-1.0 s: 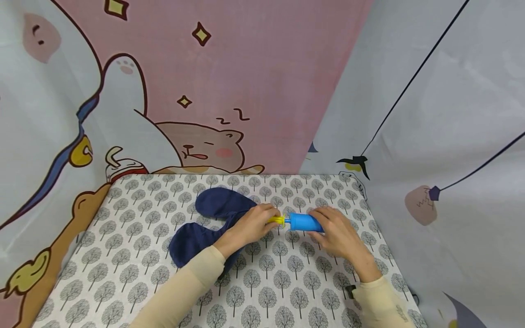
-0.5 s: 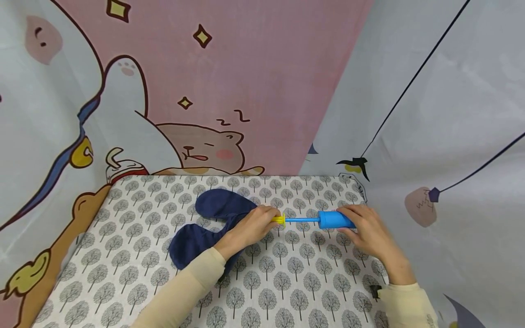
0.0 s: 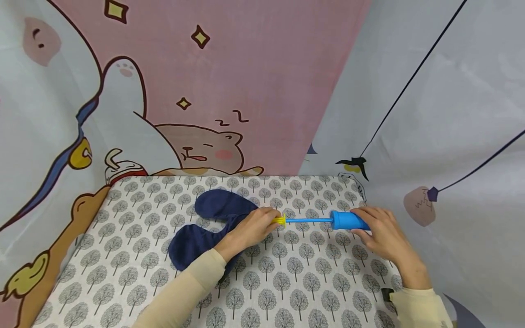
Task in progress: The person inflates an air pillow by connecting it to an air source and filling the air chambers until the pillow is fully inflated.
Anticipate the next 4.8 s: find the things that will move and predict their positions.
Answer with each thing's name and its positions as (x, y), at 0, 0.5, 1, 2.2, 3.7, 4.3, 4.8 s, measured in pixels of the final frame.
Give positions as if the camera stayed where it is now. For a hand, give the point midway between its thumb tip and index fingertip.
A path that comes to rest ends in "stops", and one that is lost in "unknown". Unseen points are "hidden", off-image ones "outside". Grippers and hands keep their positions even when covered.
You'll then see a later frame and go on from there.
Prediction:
blue hand pump with yellow nozzle: (340, 220) (325, 223) (306, 222) (336, 222) (309, 222) (337, 218) (320, 221)
right hand: (358, 221) (342, 223) (320, 222) (355, 225) (323, 223) (356, 219) (336, 222)

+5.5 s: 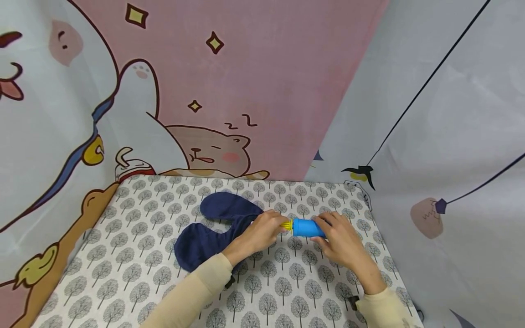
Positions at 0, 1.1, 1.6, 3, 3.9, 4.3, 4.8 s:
blue hand pump with yellow nozzle: (305, 228) (328, 228) (311, 226) (332, 227) (307, 230) (329, 228) (345, 227)
right hand: (319, 229) (345, 228) (325, 228) (349, 229) (322, 231) (346, 229) (364, 229)

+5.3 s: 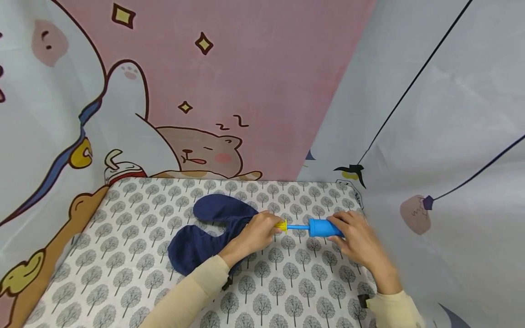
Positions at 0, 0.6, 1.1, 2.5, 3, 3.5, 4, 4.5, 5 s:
blue hand pump with yellow nozzle: (318, 228) (301, 228) (317, 227) (307, 227) (310, 226) (336, 226) (327, 227) (309, 227) (308, 227)
right hand: (333, 229) (315, 229) (333, 228) (319, 228) (323, 227) (355, 227) (343, 227) (321, 228) (322, 228)

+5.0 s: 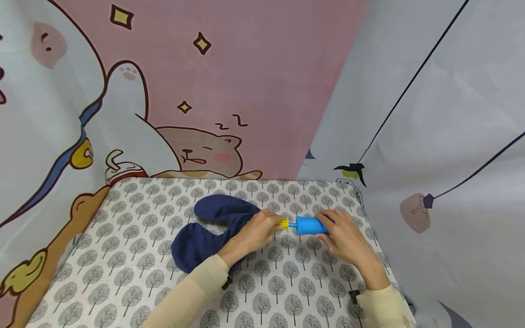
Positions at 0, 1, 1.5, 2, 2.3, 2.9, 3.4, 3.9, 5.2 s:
blue hand pump with yellow nozzle: (308, 226) (325, 223) (307, 224) (309, 224) (327, 223) (331, 222) (310, 223) stops
right hand: (321, 226) (340, 224) (319, 226) (323, 226) (344, 224) (348, 222) (322, 225) stops

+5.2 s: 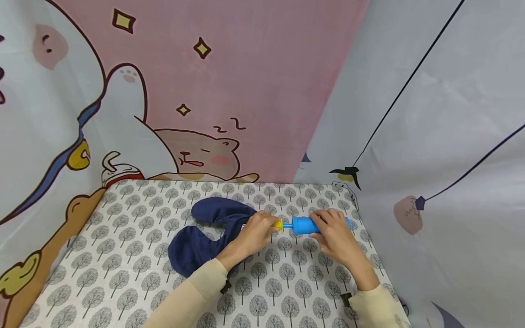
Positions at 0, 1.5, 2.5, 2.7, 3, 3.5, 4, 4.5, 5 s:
blue hand pump with yellow nozzle: (304, 225) (327, 227) (299, 226) (312, 225) (326, 224) (324, 223) (306, 224) (306, 226) (332, 223)
right hand: (315, 226) (343, 228) (311, 227) (325, 225) (343, 225) (337, 224) (316, 226) (318, 227) (348, 224)

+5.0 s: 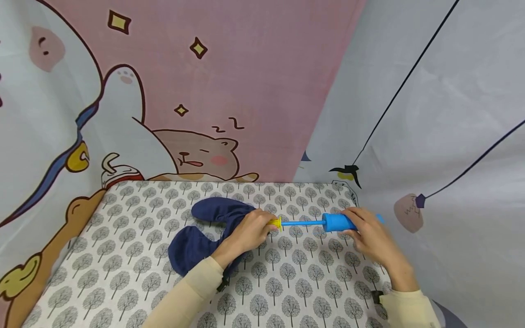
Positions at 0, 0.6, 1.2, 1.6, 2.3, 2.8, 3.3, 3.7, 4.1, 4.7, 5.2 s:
blue hand pump with yellow nozzle: (331, 222) (320, 225) (301, 225) (303, 224) (334, 220) (316, 223) (297, 225) (308, 223) (326, 224) (320, 226) (302, 226)
right hand: (348, 222) (333, 224) (310, 226) (315, 226) (349, 223) (328, 224) (308, 226) (320, 223) (345, 225) (333, 226) (312, 227)

